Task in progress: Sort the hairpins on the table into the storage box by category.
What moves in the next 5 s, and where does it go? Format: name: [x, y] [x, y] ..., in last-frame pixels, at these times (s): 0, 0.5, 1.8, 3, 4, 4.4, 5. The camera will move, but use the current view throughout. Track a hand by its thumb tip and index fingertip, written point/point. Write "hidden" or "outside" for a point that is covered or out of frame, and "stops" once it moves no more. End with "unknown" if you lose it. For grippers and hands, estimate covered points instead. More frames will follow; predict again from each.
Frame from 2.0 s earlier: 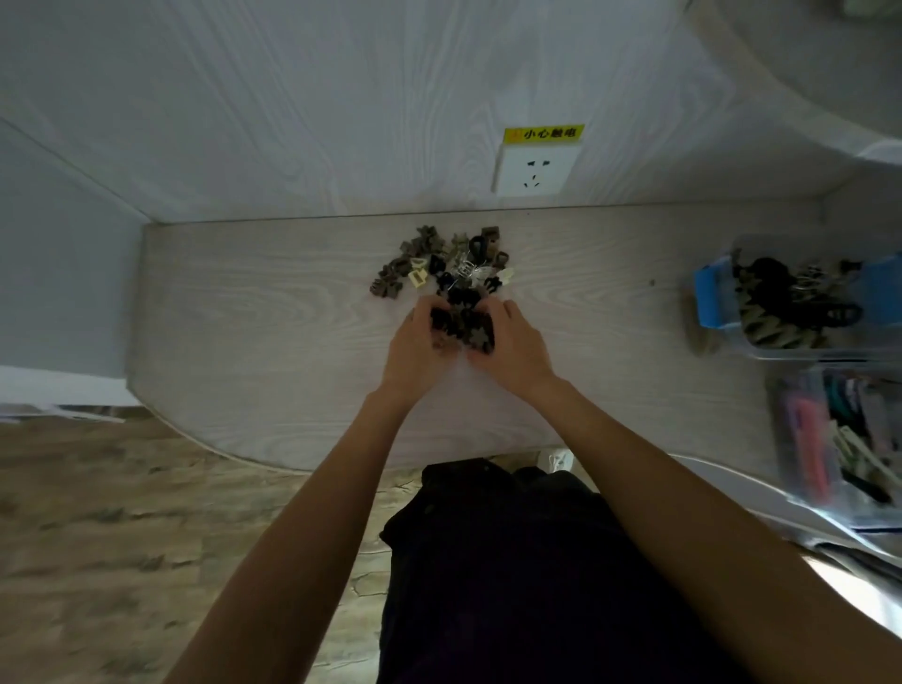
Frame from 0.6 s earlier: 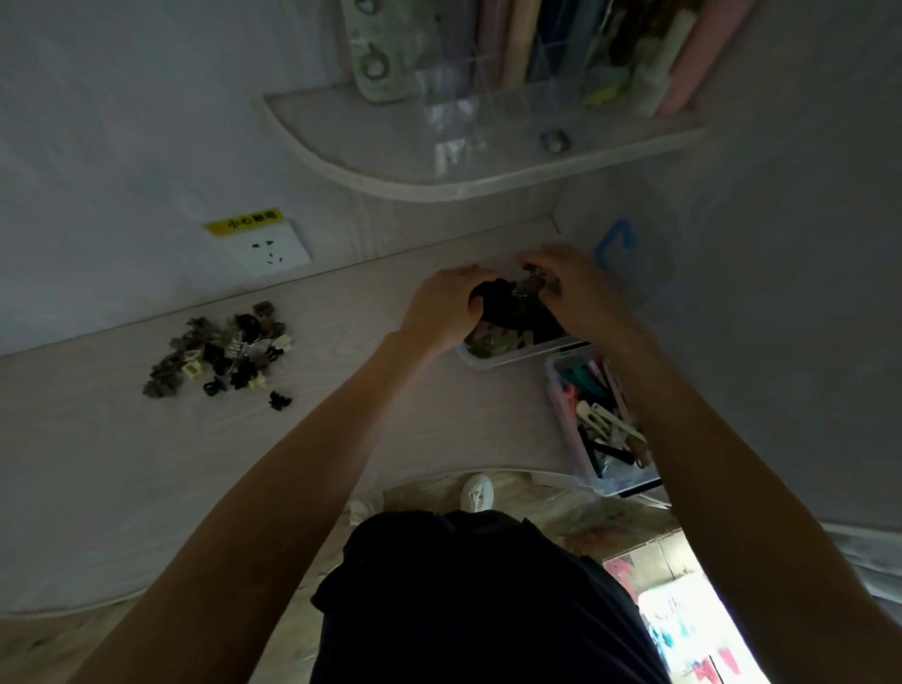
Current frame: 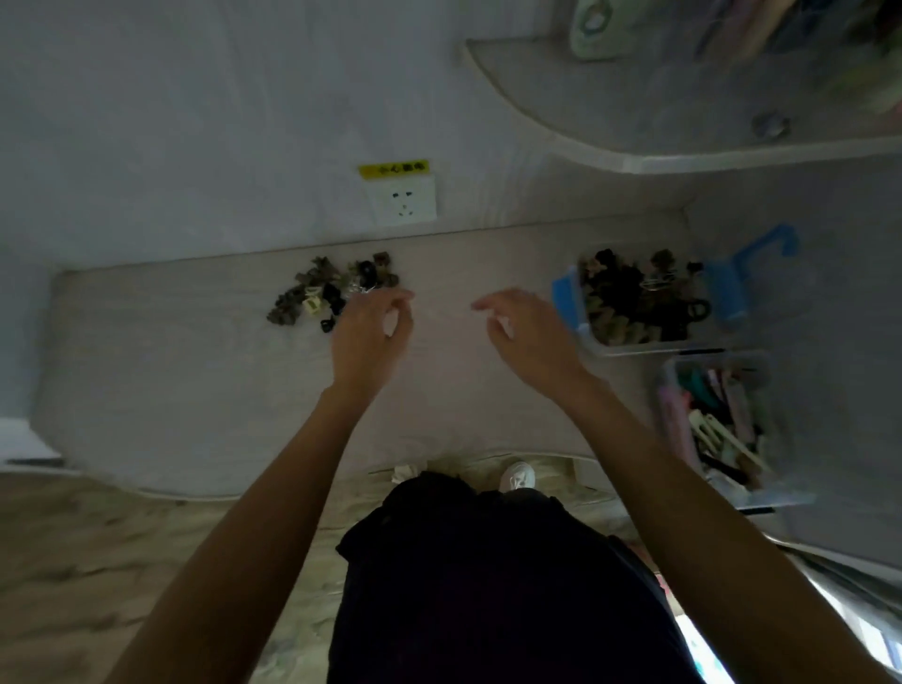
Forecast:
bunch of black, brown and cream claw clips: [318, 296] [343, 301] [469, 327] hidden hidden hidden hidden
bunch of small brown and black claw clips: hidden hidden [345, 286] [345, 286] [351, 289] [362, 304] [356, 322]
left hand: [403, 306]/[407, 292] [326, 345]/[293, 274] [459, 339]/[457, 307] [613, 308]/[613, 298] [361, 325]/[336, 252] [344, 325]/[323, 295] [357, 332]/[346, 307]
right hand: [491, 315]/[475, 298] [367, 338]/[376, 273] [474, 329]/[475, 308] [682, 319]/[657, 320] [375, 293]/[348, 254] [387, 317]/[397, 280] [359, 338]/[367, 302]

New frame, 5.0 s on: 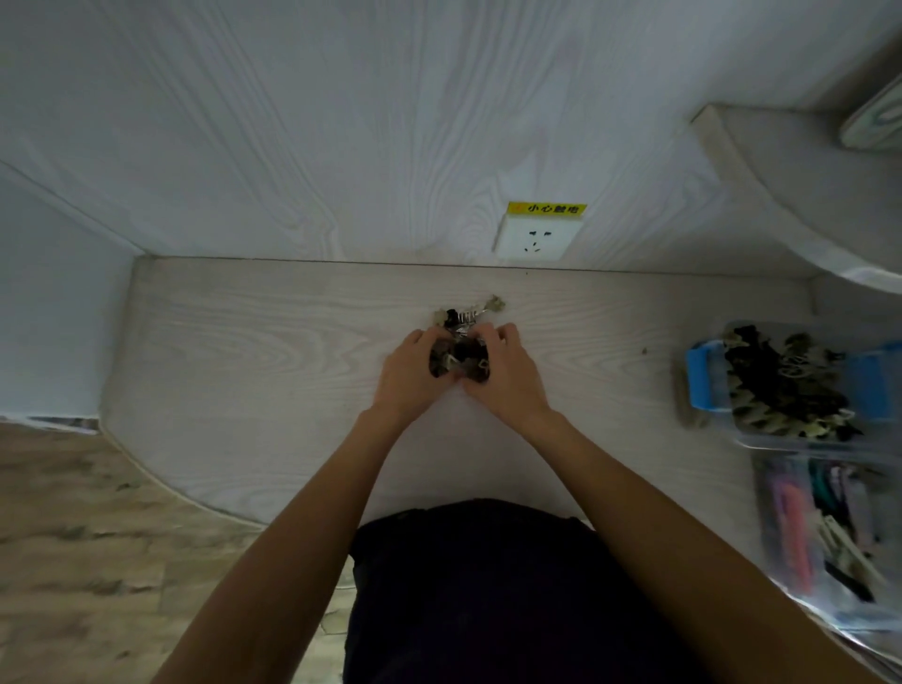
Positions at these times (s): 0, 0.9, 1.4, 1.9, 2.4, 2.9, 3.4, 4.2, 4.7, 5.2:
bunch of small brown and black claw clips: [459, 357] [735, 377] [838, 381] hidden hidden hidden hidden hidden hidden hidden
few small dark claw clips: hidden [485, 341] [485, 341] [485, 341] [485, 341] [485, 341] [476, 336] [480, 350] [516, 392] [818, 402]
silver metal hair clips: hidden [466, 324] [466, 324] [466, 324] [466, 324] [466, 324] [468, 325] [479, 343] stops
left hand: [461, 369]/[449, 338] [729, 380]/[725, 350] [803, 388]/[817, 342] [813, 391]/[802, 372] [791, 368]/[796, 338] [466, 366]/[453, 305] [476, 354]/[466, 307] [456, 356]/[461, 344] [500, 398]/[499, 390] [827, 386]/[823, 378]
right hand: [461, 375]/[473, 336] [720, 392]/[748, 361] [870, 391]/[868, 348] [857, 409]/[862, 370] [873, 386]/[849, 359] [547, 401]/[578, 333] [475, 362]/[483, 288] [496, 365]/[503, 342] [527, 412]/[523, 385] [795, 412]/[805, 413]

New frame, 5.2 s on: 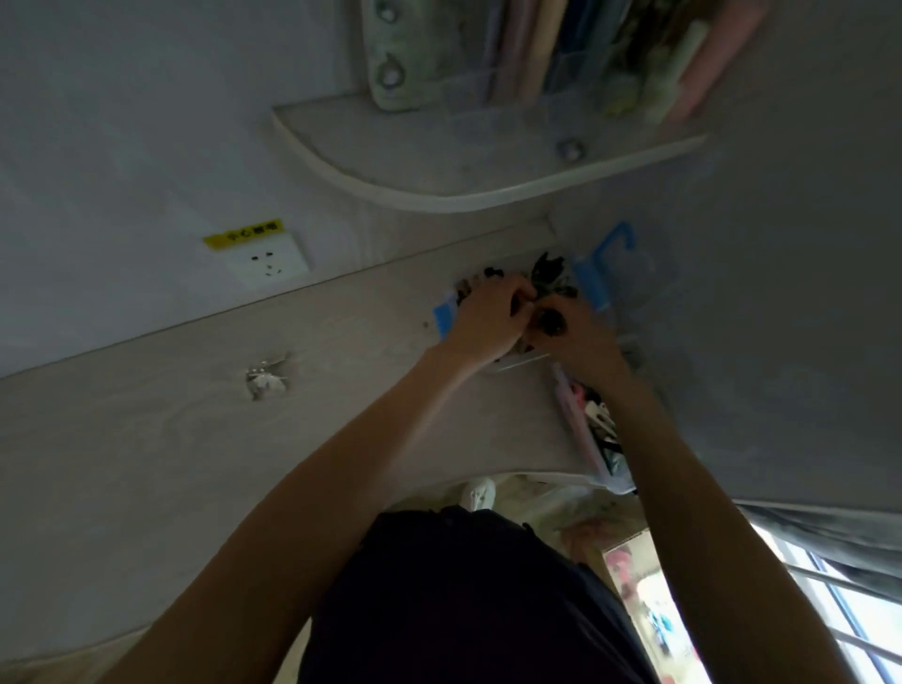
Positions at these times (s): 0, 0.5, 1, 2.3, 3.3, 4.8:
silver metal hair clips: [265, 378] [265, 378] [265, 378] [516, 299] hidden hidden
left hand: [528, 300]/[531, 293] [528, 312]/[552, 287] [261, 399]/[241, 369] [464, 323]/[434, 292] [525, 339]/[524, 309] [523, 341]/[516, 312]
right hand: [518, 330]/[525, 327] [581, 307]/[572, 289] [333, 388]/[315, 357] [527, 308]/[524, 272] [565, 269]/[563, 270] [553, 304]/[570, 275]

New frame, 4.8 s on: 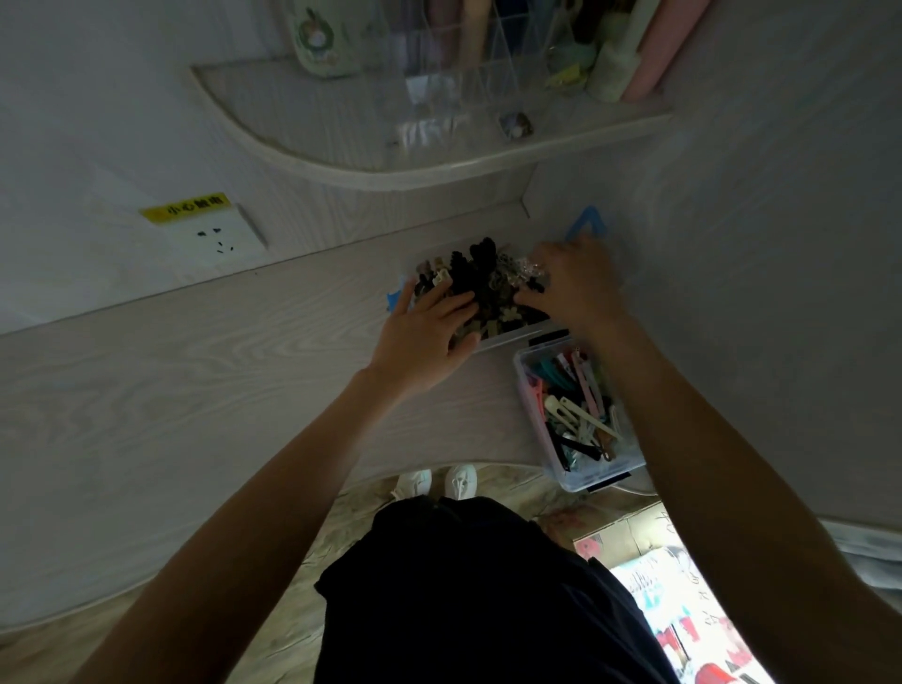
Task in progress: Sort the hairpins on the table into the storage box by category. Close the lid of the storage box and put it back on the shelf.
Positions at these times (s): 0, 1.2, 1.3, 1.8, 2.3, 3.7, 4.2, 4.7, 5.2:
clear storage box with blue latches: [476, 293] [481, 314] stops
clear lid with blue handle: [588, 230] [570, 237] [516, 218] [467, 273] [477, 280] stops
clear storage box with black latches: [575, 412] [575, 412] [575, 412] [575, 412] [575, 412] [573, 408] [551, 429] [560, 443] [554, 437]
clear lid with bear sticker: hidden hidden hidden hidden hidden [640, 409] [594, 400] [579, 427] [564, 426]
left hand: [479, 329]/[478, 298] [427, 278]/[440, 266] [415, 267]/[426, 258] [420, 308]/[376, 271] [428, 304]/[384, 274] [548, 410]/[548, 346] [522, 401]/[523, 375] [510, 411]/[513, 388] [500, 420]/[492, 388]
right hand: [514, 292]/[535, 262] [574, 253]/[578, 215] [535, 276]/[523, 252] [546, 281]/[561, 264] [555, 268]/[572, 268] [639, 421]/[680, 386] [607, 450]/[609, 439] [579, 473]/[597, 457] [606, 483]/[637, 482]

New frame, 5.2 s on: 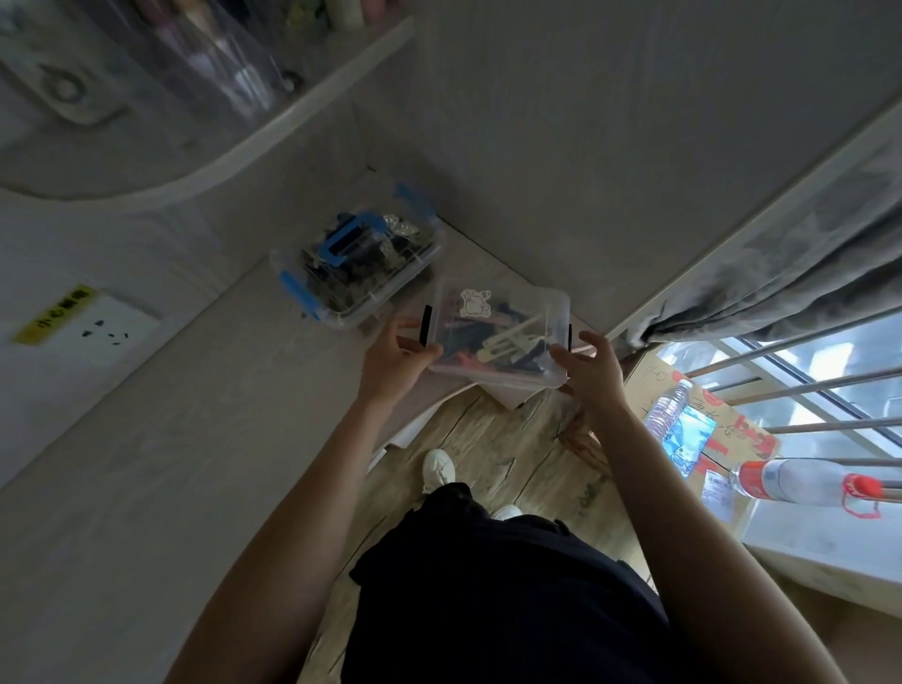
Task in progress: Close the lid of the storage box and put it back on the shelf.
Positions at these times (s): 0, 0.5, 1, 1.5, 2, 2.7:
clear storage box with blue latches: [359, 262] [359, 262] [359, 262] [359, 262] [370, 274] [360, 219]
clear storage box with black latches: [496, 338] [496, 338] [502, 327] [367, 234] [354, 229] [354, 229]
clear lid with bear sticker: [498, 324] [497, 324] [501, 311] [356, 210] [342, 206] [342, 206]
left hand: [439, 346]/[419, 326] [436, 349]/[431, 314] [442, 337]/[438, 309] [312, 278]/[282, 251] [335, 315]/[299, 296] [323, 243]/[292, 232]
right hand: [550, 346]/[578, 335] [556, 341]/[565, 340] [561, 349]/[573, 313] [447, 210]/[430, 176] [444, 273]/[428, 251] [411, 226]/[405, 183]

